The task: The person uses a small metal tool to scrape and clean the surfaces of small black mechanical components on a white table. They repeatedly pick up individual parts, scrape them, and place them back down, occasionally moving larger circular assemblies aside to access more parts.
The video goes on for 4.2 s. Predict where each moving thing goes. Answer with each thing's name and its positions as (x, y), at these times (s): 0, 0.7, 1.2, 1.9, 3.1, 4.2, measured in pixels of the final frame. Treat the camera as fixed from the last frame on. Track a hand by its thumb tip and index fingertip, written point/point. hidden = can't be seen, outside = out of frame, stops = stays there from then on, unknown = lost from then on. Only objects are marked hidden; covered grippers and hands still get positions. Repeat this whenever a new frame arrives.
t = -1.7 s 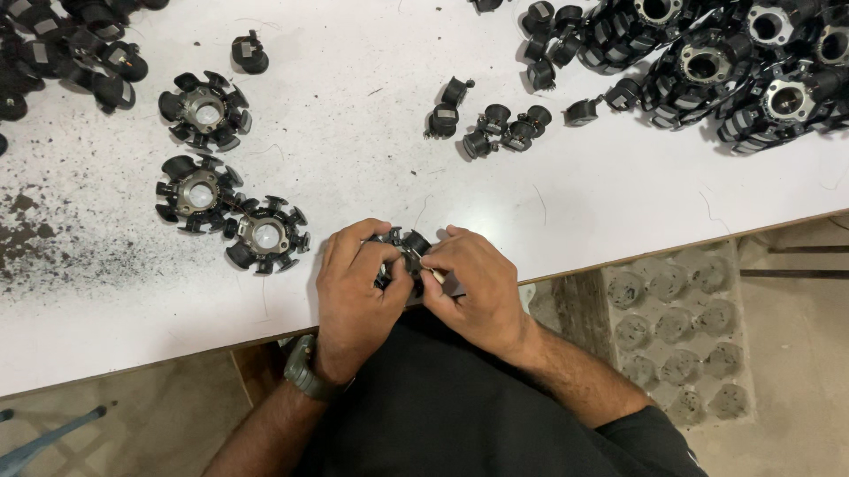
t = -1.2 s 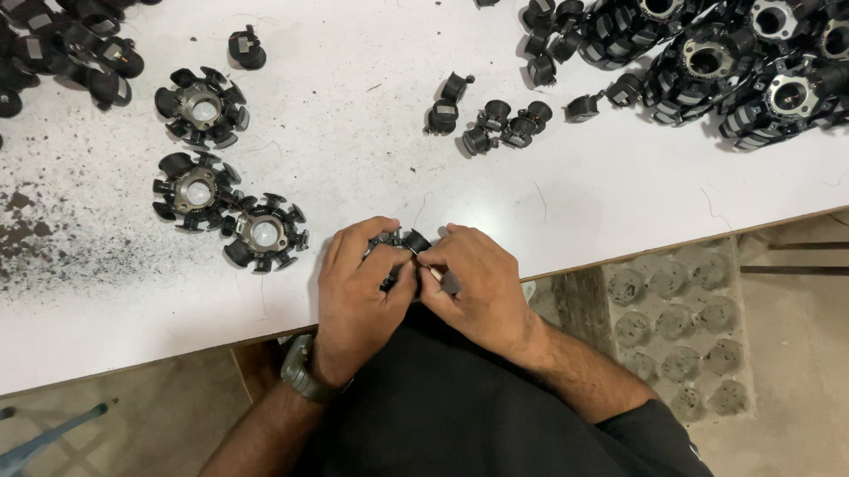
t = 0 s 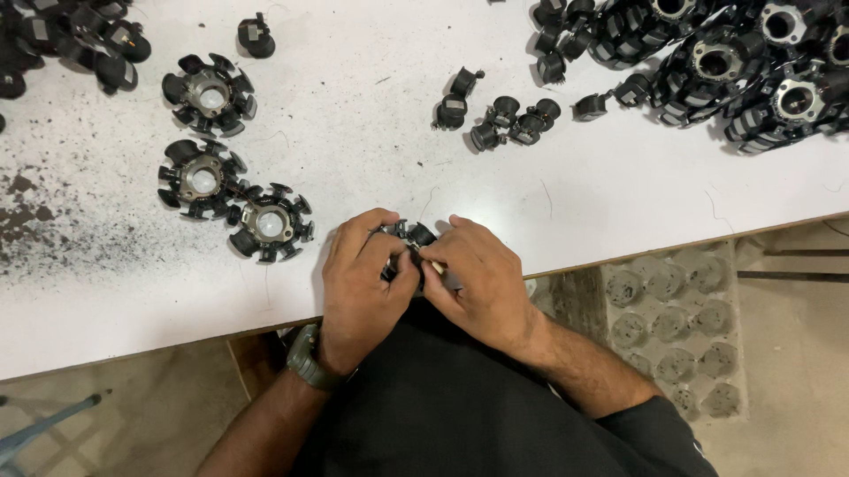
small metal scraper blade: (440, 270) (451, 261) (448, 264) (445, 274) (437, 277) (501, 217)
round black stator assembly: (407, 257) (406, 259) (401, 261) (412, 263) (411, 262) (521, 171)
round black stator assembly: (271, 223) (271, 223) (271, 223) (271, 223) (271, 223) (318, 236)
round black stator assembly: (202, 179) (202, 179) (202, 179) (202, 179) (202, 179) (232, 221)
left hand: (405, 255)/(399, 250) (395, 251)/(386, 240) (389, 261)/(392, 249) (392, 253)/(391, 239) (391, 264)/(389, 256) (352, 289)/(259, 197)
right hand: (427, 268)/(430, 255) (432, 252)/(438, 243) (430, 254)/(434, 245) (422, 269)/(428, 256) (417, 270)/(423, 263) (496, 219)/(505, 210)

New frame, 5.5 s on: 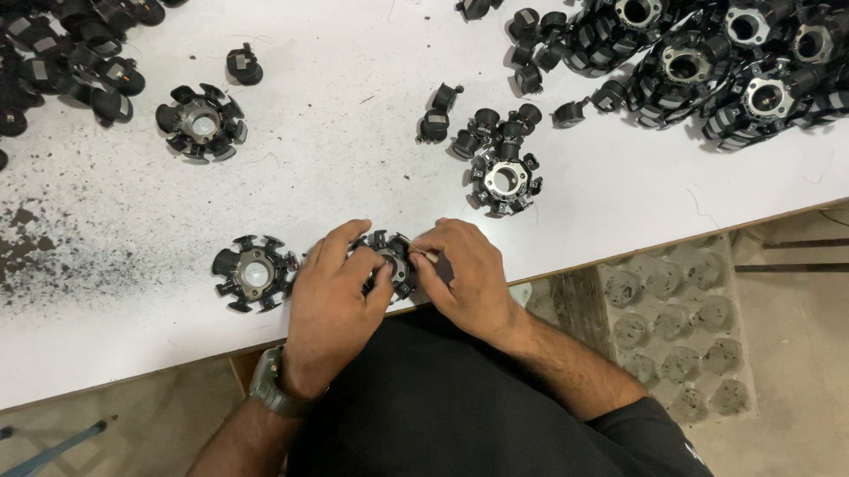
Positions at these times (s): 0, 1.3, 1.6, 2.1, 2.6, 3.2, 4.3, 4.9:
small metal scraper blade: (436, 261) (425, 279) (425, 276) (421, 280) (435, 272) (433, 269) (426, 282) (421, 281)
left hand: (387, 270)/(379, 261) (389, 264)/(381, 262) (389, 264)/(383, 262) (391, 263)/(385, 259) (389, 270)/(371, 245) (373, 260)/(373, 243) (382, 261)/(378, 248) (375, 266)/(375, 258)
right hand: (415, 258)/(418, 246) (408, 276)/(411, 263) (408, 274)/(409, 261) (404, 274)/(405, 263) (415, 266)/(421, 257) (415, 264)/(418, 253) (408, 279)/(414, 269) (406, 278)/(410, 266)

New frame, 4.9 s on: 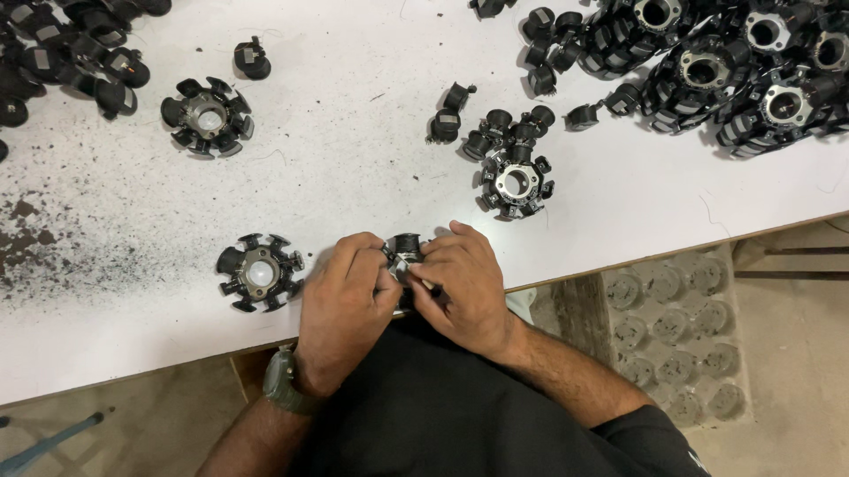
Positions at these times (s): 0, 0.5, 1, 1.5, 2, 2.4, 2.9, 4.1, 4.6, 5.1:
small metal scraper blade: (427, 284) (427, 285) (461, 221) (435, 266) (430, 265) (429, 263) (430, 285) (429, 287) (441, 279) (436, 270)
round black stator assembly: (402, 273) (403, 272) (444, 179) stops
round black stator assembly: (260, 272) (260, 272) (261, 270) (379, 267) (381, 269) (381, 270) (386, 271) (388, 270) stops
left hand: (380, 267)/(380, 259) (381, 270)/(379, 260) (307, 277)/(230, 215) (395, 310)/(360, 226) (357, 284)/(348, 284) (383, 293)/(381, 270) (382, 272)/(380, 256) (391, 270)/(384, 266) (376, 271)/(361, 262) (381, 267)/(377, 241)
right hand: (411, 280)/(416, 268) (410, 279)/(413, 269) (450, 224)/(458, 214) (418, 265)/(425, 254) (412, 260)/(418, 253) (412, 260)/(418, 251) (410, 279)/(414, 266) (407, 279)/(411, 268) (420, 270)/(425, 261) (418, 267)/(423, 258)

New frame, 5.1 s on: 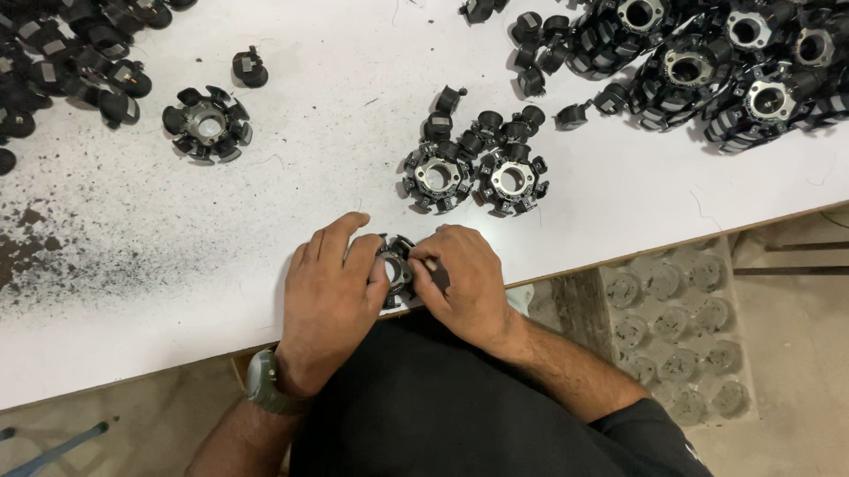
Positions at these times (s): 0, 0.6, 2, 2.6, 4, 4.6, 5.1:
small metal scraper blade: (432, 268) (429, 262) (448, 245) (432, 229) (412, 281) stops
round black stator assembly: (390, 272) (391, 273) (426, 242) (434, 96) stops
round black stator assembly: (207, 126) (207, 126) (207, 126) (344, 250) (367, 269) stops
left hand: (378, 266)/(374, 241) (383, 263)/(381, 247) (287, 191)/(207, 144) (338, 282)/(364, 192) (369, 270)/(366, 256) (377, 268)/(371, 260) (375, 268)/(369, 264)
right hand: (415, 266)/(419, 256) (412, 262)/(415, 253) (435, 244)/(436, 234) (436, 243)/(434, 232) (396, 277)/(399, 265) stops

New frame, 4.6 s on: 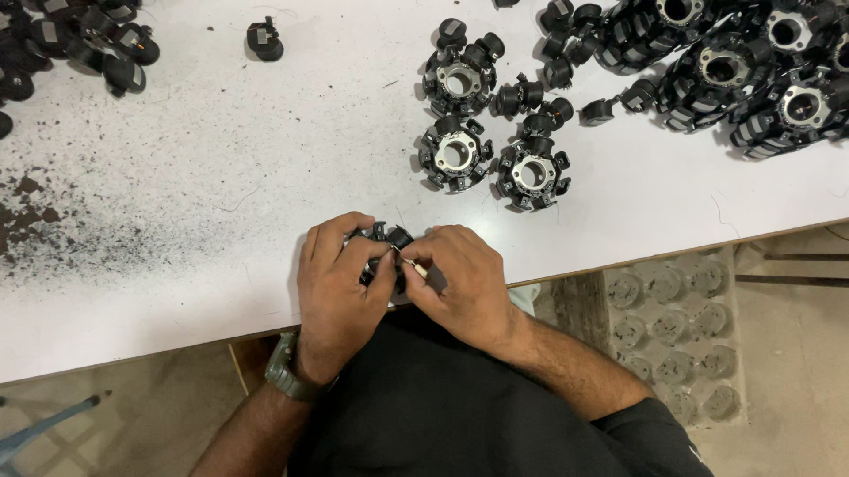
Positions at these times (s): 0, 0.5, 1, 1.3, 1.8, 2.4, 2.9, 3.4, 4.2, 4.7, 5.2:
small metal scraper blade: (423, 272) (423, 275) (440, 264) (436, 260) (436, 261) (435, 271) (428, 274) (424, 281) (499, 229) (579, 166) (566, 174)
round black stator assembly: (455, 154) (455, 154) (455, 154) (455, 154) (455, 154) (455, 154) (455, 154) (455, 154) (455, 154) (455, 154) (451, 129)
round black stator assembly: (382, 260) (382, 260) (383, 260) (380, 258) (384, 259) (396, 264) (395, 264) (391, 263) (472, 226) (469, 191) (448, 113)
left hand: (387, 259)/(381, 250) (385, 259)/(379, 254) (368, 258)/(355, 246) (384, 253)/(369, 237) (368, 248)/(371, 233) (378, 255)/(377, 238) (376, 253)/(373, 241) (369, 263)/(369, 259) (390, 250)/(360, 196) (486, 233)/(459, 199) (471, 165)/(445, 121)
right hand: (407, 268)/(411, 254) (403, 268)/(408, 257) (419, 258)/(427, 246) (414, 257)/(421, 246) (414, 256)/(421, 245) (411, 266)/(416, 253) (405, 270)/(410, 258) (405, 274)/(408, 262) (490, 227)/(499, 218) (575, 191)/(567, 179) (522, 204)/(558, 170)

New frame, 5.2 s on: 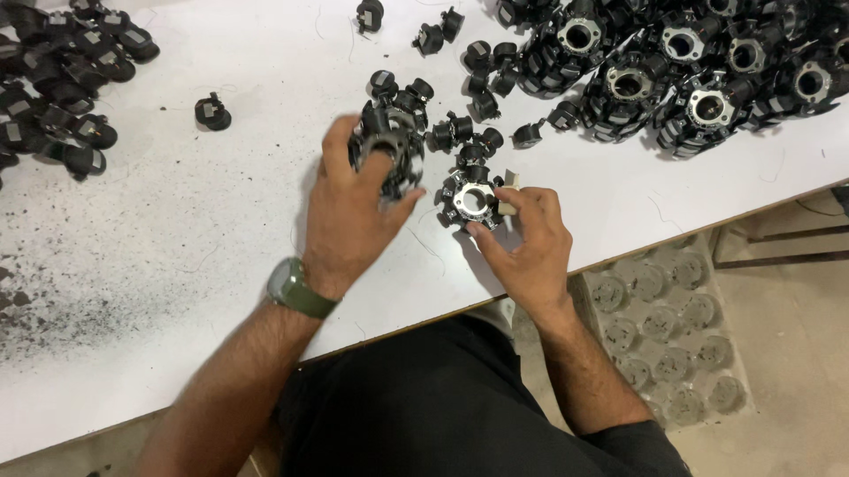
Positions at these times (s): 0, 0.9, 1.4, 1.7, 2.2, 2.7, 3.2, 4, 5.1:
small metal scraper blade: (508, 193) (652, 169) (596, 194) (539, 191) (476, 206) (464, 221) (444, 232) (407, 252) (421, 317)
round black stator assembly: (474, 201) (610, 168) (635, 172) stops
round black stator assembly: (389, 170) (539, 192) (571, 132) stops
round black stator assembly: (394, 125) (536, 200) (564, 145) stops
round black stator assembly: (382, 156) (544, 182) (581, 117) stops
small black coil: (212, 113) (212, 113) (212, 113) (212, 113) (295, 162) (322, 203) stops
small black coil: hidden hidden hidden hidden hidden (329, 239) (354, 256) (392, 283) (394, 285)
handful of small black coils: hidden hidden hidden (88, 128) (272, 181) (282, 208) (294, 240) stops
small black coil: hidden hidden hidden (137, 131) (152, 114) stops
left hand: (419, 197)/(388, 161) (546, 239)/(540, 180) (211, 104)/(169, 71) (197, 118)/(132, 97) (328, 192)/(315, 176) (310, 268)/(311, 222) (356, 259)/(362, 242) (390, 328)/(376, 303) (382, 305)/(378, 298)
right hand: (473, 227)/(500, 191) (612, 180)/(647, 166) (580, 212)/(587, 203) (531, 216)/(533, 207) (477, 231)/(476, 222) (465, 243)/(464, 234) (455, 255)/(446, 240) (392, 303)/(401, 267) (407, 314)/(408, 303)

